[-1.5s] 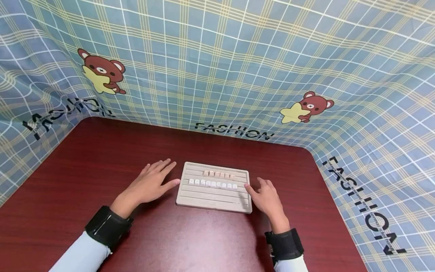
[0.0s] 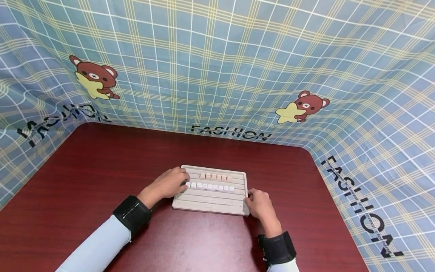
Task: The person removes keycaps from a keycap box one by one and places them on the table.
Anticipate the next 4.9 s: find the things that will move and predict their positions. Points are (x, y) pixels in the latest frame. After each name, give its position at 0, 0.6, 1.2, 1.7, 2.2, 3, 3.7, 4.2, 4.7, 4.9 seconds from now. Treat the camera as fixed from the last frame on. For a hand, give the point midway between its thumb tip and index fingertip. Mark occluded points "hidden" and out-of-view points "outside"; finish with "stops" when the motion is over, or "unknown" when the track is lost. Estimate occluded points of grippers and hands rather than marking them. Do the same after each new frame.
white keycap: (188, 184) (188, 185) (188, 184) (175, 179) (162, 177) (145, 181) stops
left hand: (187, 186) (188, 187) (188, 186) (175, 181) (161, 180) (145, 183) (144, 184) (147, 181) (164, 175) (172, 175)

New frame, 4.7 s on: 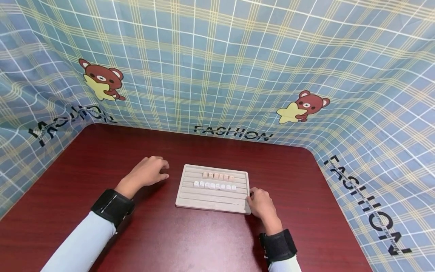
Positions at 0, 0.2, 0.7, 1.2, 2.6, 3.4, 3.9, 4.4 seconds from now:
white keycap: (196, 184) (196, 184) (196, 184) (196, 184) (197, 184) (196, 184) (188, 178) (173, 173)
left hand: (167, 173) (175, 174) (187, 176) (194, 181) (197, 187) (196, 187) (189, 181) (173, 174)

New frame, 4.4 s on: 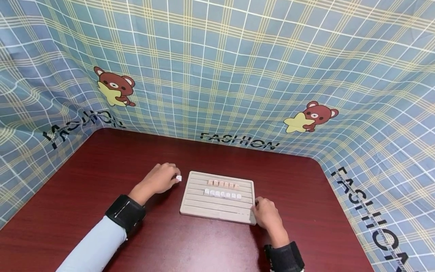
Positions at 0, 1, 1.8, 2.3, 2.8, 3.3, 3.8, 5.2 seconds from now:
white keycap: (179, 178) (165, 182) stops
left hand: (179, 179) (164, 184) (167, 184) (177, 181) (191, 185) (201, 188) (205, 194) (207, 196)

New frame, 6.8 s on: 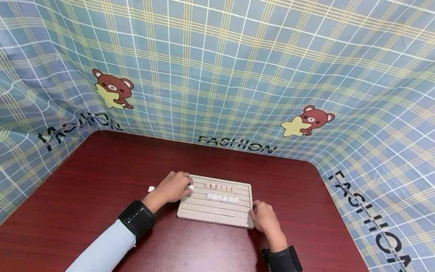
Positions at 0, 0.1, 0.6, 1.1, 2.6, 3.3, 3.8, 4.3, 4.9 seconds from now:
white keycap: (192, 187) (188, 186) (175, 184) (172, 186) stops
left hand: (192, 191) (189, 189) (175, 187) (172, 190) (175, 188) (201, 189) (209, 194) (210, 198) (210, 198)

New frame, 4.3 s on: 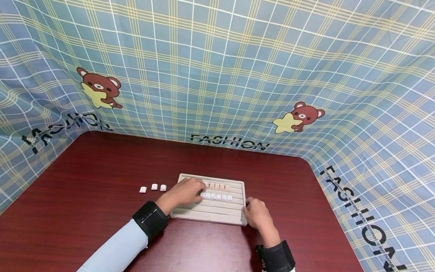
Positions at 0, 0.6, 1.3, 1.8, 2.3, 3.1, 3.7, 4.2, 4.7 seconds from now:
white keycap: (203, 195) (203, 195) (202, 194) (190, 189) (179, 187) (164, 193) (162, 196) (162, 197) hidden
left hand: (202, 197) (202, 197) (202, 195) (192, 190) (179, 190) (165, 195) (163, 199) (163, 199) (167, 197)

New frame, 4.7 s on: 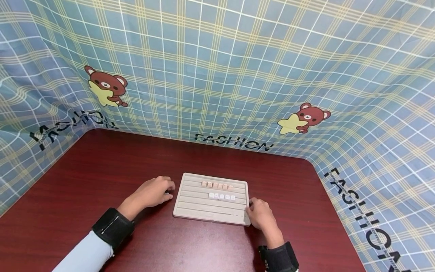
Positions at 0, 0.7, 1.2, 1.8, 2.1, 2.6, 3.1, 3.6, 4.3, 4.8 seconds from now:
pale pink keycap: (204, 184) (204, 184) (204, 184) (205, 184) (205, 184) (202, 183) (188, 177) (167, 173) (150, 176) (150, 178)
left hand: (171, 196) (194, 186) (204, 184) (203, 187) (204, 187) (202, 185) (189, 180) (168, 175) (150, 178) (150, 179)

